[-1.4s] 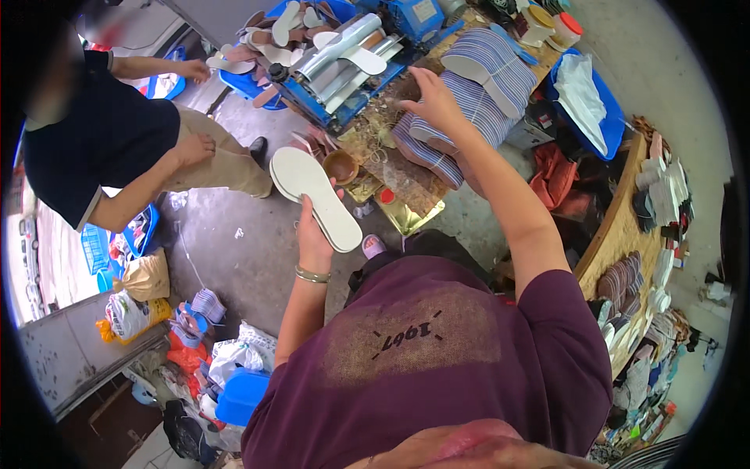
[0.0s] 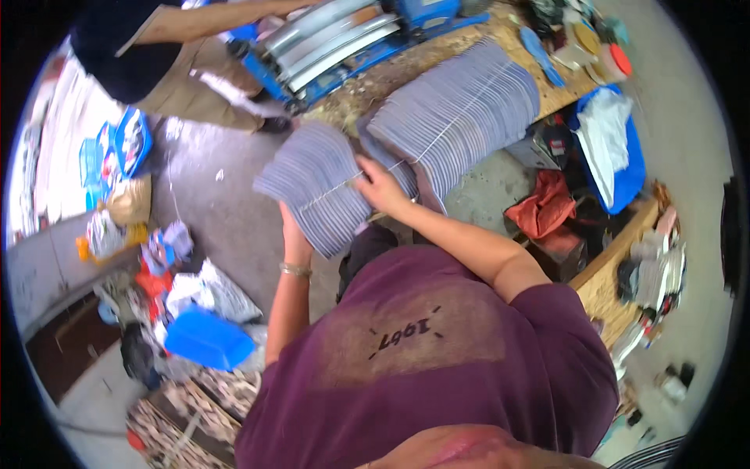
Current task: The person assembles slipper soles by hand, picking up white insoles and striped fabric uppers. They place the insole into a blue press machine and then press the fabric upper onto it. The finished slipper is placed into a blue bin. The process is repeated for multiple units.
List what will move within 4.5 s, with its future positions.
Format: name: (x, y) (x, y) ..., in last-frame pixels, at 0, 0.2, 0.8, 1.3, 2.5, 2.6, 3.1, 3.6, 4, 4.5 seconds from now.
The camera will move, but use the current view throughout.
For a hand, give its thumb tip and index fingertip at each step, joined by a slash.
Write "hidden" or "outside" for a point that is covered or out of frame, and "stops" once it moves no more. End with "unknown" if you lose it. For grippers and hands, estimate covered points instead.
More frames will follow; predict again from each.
small tied bundle of striped insoles: (314, 188) (325, 178) (386, 129) (398, 119) (376, 94) (387, 109) (408, 126) stops
white insole: hidden hidden hidden hidden hidden hidden (362, 107) (336, 53) (340, 43) hidden
white insole: hidden hidden hidden hidden hidden hidden (352, 106) (309, 150) (349, 143) (438, 69)
left hand: (289, 187)/(308, 174) (296, 190)/(313, 176) (354, 141)/(375, 132) (368, 129)/(370, 125) (369, 125)/(339, 110) (375, 139)/(352, 122) (377, 134)/(361, 115) (318, 156)/(303, 142) (357, 156)/(332, 136) (341, 284)/(335, 275)
right hand: (362, 175)/(365, 151) (358, 175)/(360, 154) (422, 124)/(422, 105) (437, 118)/(440, 98) (414, 101)/(418, 80) (420, 113)/(424, 93) (385, 160)/(377, 128) (354, 60)/(348, 62) (378, 165)/(368, 149) (453, 105)/(445, 95)

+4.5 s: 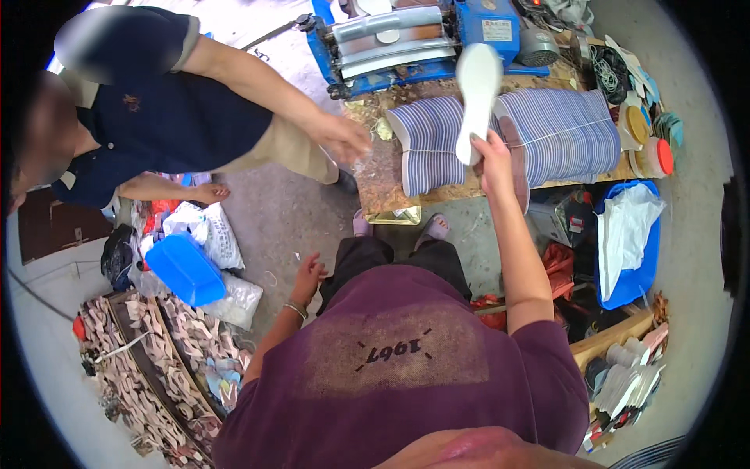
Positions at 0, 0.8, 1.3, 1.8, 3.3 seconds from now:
white insole: (477, 100) (416, 58) hidden hidden hidden
left hand: (320, 262)/(319, 253) (305, 312)/(302, 306) (347, 324)/(349, 325) (277, 338)/(288, 337) (225, 423)/(228, 429)
right hand: (478, 137)/(476, 126) (430, 65)/(428, 68) (414, 52)/(412, 51) (323, 259)/(330, 254) (229, 424)/(239, 426)

